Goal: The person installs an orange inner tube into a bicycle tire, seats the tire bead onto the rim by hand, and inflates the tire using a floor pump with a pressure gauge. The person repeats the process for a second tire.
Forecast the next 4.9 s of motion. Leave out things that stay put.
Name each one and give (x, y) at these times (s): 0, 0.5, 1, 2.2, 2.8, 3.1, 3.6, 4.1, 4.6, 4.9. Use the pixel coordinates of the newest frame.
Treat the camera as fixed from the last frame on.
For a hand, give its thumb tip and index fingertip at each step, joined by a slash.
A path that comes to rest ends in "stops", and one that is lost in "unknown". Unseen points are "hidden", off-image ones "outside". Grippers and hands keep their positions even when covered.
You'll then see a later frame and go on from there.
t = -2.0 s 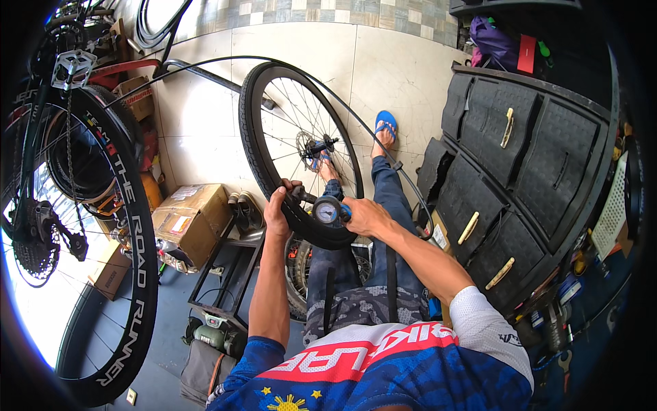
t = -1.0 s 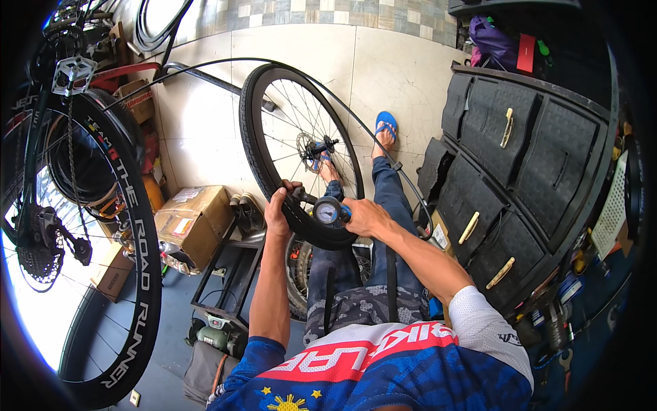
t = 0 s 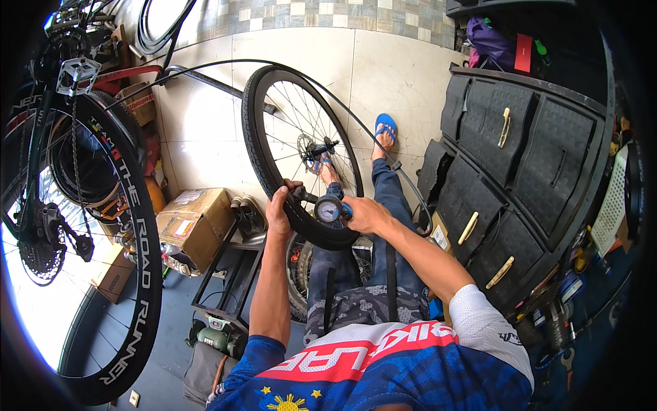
tire inflator with pressure gauge and hose: (327, 211) (327, 211) (328, 211) (327, 210) (328, 210) (328, 210) (328, 210) (328, 200) (339, 190) (340, 188)
left hand: (281, 187)/(291, 184) (282, 188)/(291, 185) (282, 188)/(292, 185) (282, 188)/(291, 185) (281, 187)/(291, 185) (281, 188)/(291, 185) (281, 187)/(291, 185) (279, 189)/(290, 184) (267, 191)/(279, 187) (260, 196)/(276, 196)

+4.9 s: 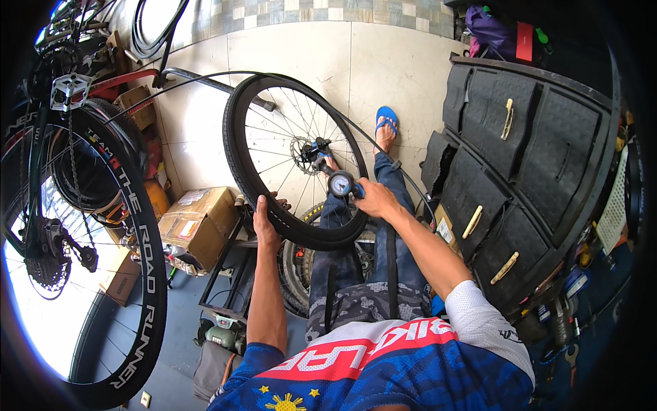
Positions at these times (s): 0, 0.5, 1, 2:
black bicycle wheel with tire: (299, 159) (299, 162) (304, 163) (302, 173)
tire inflator with pressure gauge and hose: (341, 184) (326, 183) (335, 181) (340, 185)
left hand: (260, 196)/(276, 195) (261, 201)/(279, 202) (284, 213)/(300, 215) (297, 208)/(300, 211)
right hand: (356, 200)/(359, 183) (335, 203)/(334, 193) (338, 201)/(338, 193) (345, 204)/(346, 194)

